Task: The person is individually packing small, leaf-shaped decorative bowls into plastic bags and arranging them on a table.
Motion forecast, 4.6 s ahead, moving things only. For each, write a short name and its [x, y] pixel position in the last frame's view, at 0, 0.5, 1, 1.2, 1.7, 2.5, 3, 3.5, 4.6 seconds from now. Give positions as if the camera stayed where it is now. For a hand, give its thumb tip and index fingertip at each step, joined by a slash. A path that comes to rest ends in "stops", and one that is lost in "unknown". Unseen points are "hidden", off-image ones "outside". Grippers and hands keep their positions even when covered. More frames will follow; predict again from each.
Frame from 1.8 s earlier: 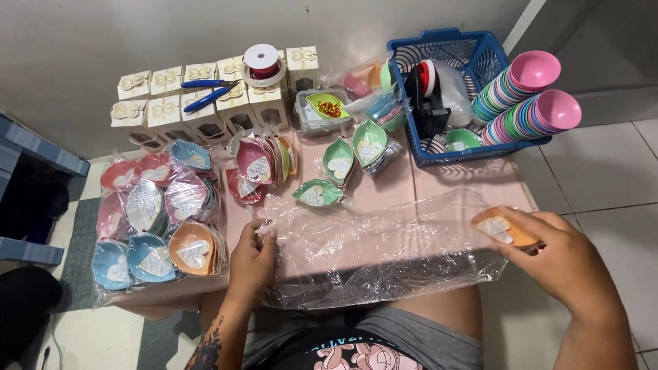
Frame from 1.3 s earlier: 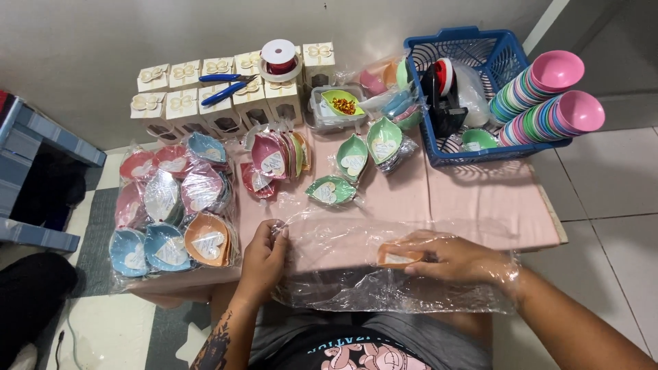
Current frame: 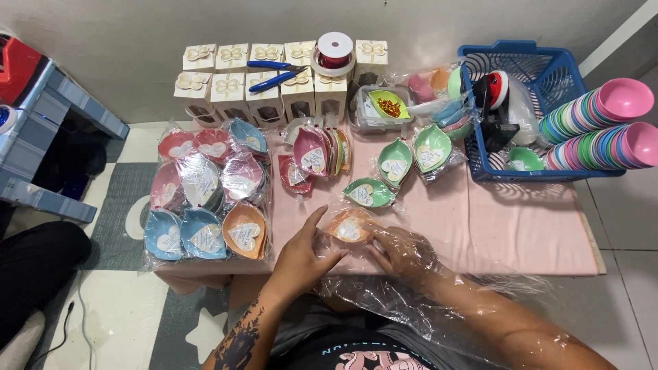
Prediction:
clear plastic bag: [427, 280] [424, 275] [419, 275] [421, 277] [423, 274] [428, 272] [429, 267] [421, 262] [424, 255]
orange leaf-shaped bowl: [349, 228] [343, 223] [336, 223] [340, 220] [337, 220] hidden hidden hidden hidden
left hand: [346, 254]/[324, 208] [342, 265]/[339, 221] [336, 264]/[339, 217] [334, 259]/[335, 216] [332, 270]/[320, 228] [359, 242]/[356, 206] [358, 245]/[359, 210] [357, 243]/[355, 207] [353, 238]/[351, 202]
right hand: [370, 253]/[371, 242] [369, 240]/[369, 234] [357, 240]/[357, 230] [361, 244]/[346, 234] [360, 236]/[345, 224] [357, 225]/[357, 220] [391, 242]/[382, 225] [516, 253]/[501, 239] [389, 199]/[383, 187]

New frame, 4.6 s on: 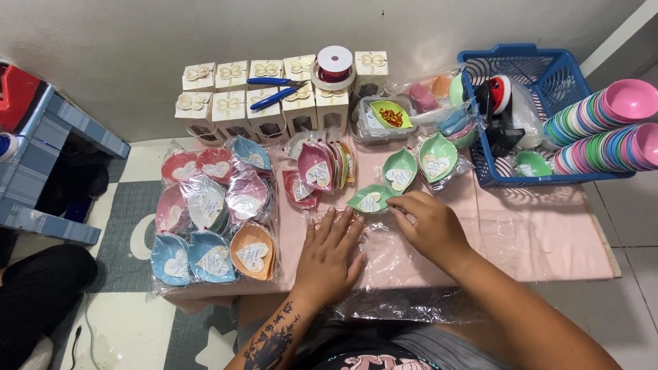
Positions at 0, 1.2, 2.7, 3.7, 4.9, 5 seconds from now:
green leaf-shaped bowl: [373, 200] [573, 246] [431, 272] [368, 262] [351, 255] [353, 255]
left hand: [362, 254]/[359, 217] [370, 245]/[366, 211] [367, 247]/[365, 213] [347, 238]/[355, 206] [353, 264]/[354, 234] [349, 262]/[350, 233]
right hand: [398, 213]/[392, 202] [607, 274]/[611, 262] [474, 289]/[459, 273] [400, 276]/[371, 253] [366, 259]/[347, 255] [367, 259]/[349, 253]

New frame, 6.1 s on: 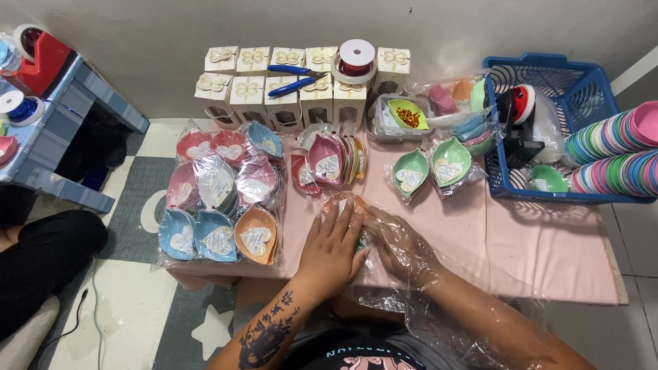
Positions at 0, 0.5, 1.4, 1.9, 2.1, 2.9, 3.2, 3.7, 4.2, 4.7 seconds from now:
clear plastic bag: [432, 272] [432, 272] [439, 271] [446, 264] [446, 264] [437, 261] [428, 266] stops
pink leaf-shaped bowl: [325, 160] [325, 160] [325, 160] [325, 160] [325, 160] [325, 160] [325, 162] [325, 190] [319, 195] [426, 207]
left hand: [367, 251]/[359, 215] [364, 239]/[359, 205] [365, 238]/[354, 204] [357, 244]/[355, 214] [338, 246]/[343, 217] [332, 248]/[339, 220] [331, 248]/[340, 219] [332, 246]/[335, 217] [337, 245]/[339, 222] [354, 258]/[356, 228]
right hand: [372, 236]/[365, 219] [368, 236]/[367, 224] [510, 275]/[494, 258] [561, 251]/[552, 246] [594, 230]/[603, 219] [358, 258]/[352, 246] [345, 168]/[328, 157] [342, 170]/[315, 154] [339, 192]/[326, 188] [446, 223]/[445, 216]

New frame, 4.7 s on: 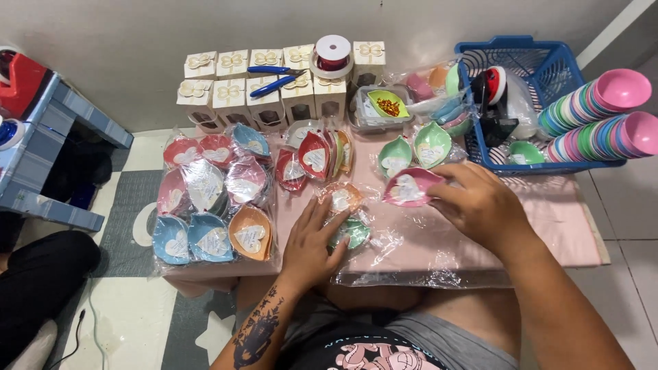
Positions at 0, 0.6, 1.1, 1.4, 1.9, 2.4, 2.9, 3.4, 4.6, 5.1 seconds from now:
clear plastic bag: [422, 242] [422, 242] [431, 241] [436, 241] [442, 251] [459, 252] [461, 253] [458, 254] [459, 258] [452, 256]
green leaf-shaped bowl: [350, 233] [350, 233] [350, 233] [350, 233] [350, 233] [370, 229] [375, 219] stops
pink leaf-shaped bowl: [412, 188] [527, 242] [458, 240] [416, 251] [376, 256] [398, 253] [385, 257] [382, 261] [375, 256] [366, 253]
left hand: [347, 243]/[347, 214] [353, 250]/[349, 213] [349, 244]/[348, 211] [344, 241]/[350, 211] [341, 244]/[350, 210] [359, 255]/[366, 229] [369, 268]/[368, 229] [372, 271]/[369, 227] [380, 280]/[372, 223] [376, 298]/[374, 298]
right hand: [432, 199]/[430, 192] [559, 271]/[561, 254] [492, 261]/[483, 243] [460, 262]/[446, 256] [410, 269]/[399, 255] [439, 264]/[424, 252] [423, 262]/[413, 250] [409, 255]/[399, 244] [403, 268]/[399, 256] [399, 263]/[389, 243]

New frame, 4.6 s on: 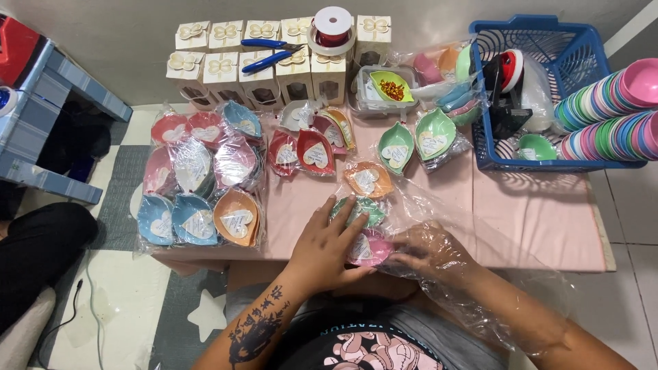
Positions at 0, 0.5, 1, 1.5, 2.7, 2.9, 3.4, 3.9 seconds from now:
pink leaf-shaped bowl: [368, 248] [358, 244] [352, 239] [347, 241] [351, 258] stops
left hand: [371, 273]/[366, 214] [365, 292]/[363, 292] [365, 254]/[380, 264] [378, 258]/[390, 267] [381, 225]/[370, 182] [380, 226]/[368, 185] [379, 228]/[369, 186] [331, 174]/[309, 145]
right hand: [397, 261]/[394, 248] [393, 256]/[384, 234] [398, 256]/[383, 239] [396, 252]/[383, 242] [400, 217]/[387, 199] [393, 215]/[384, 192] [400, 224]/[383, 203] [485, 252]/[465, 222]

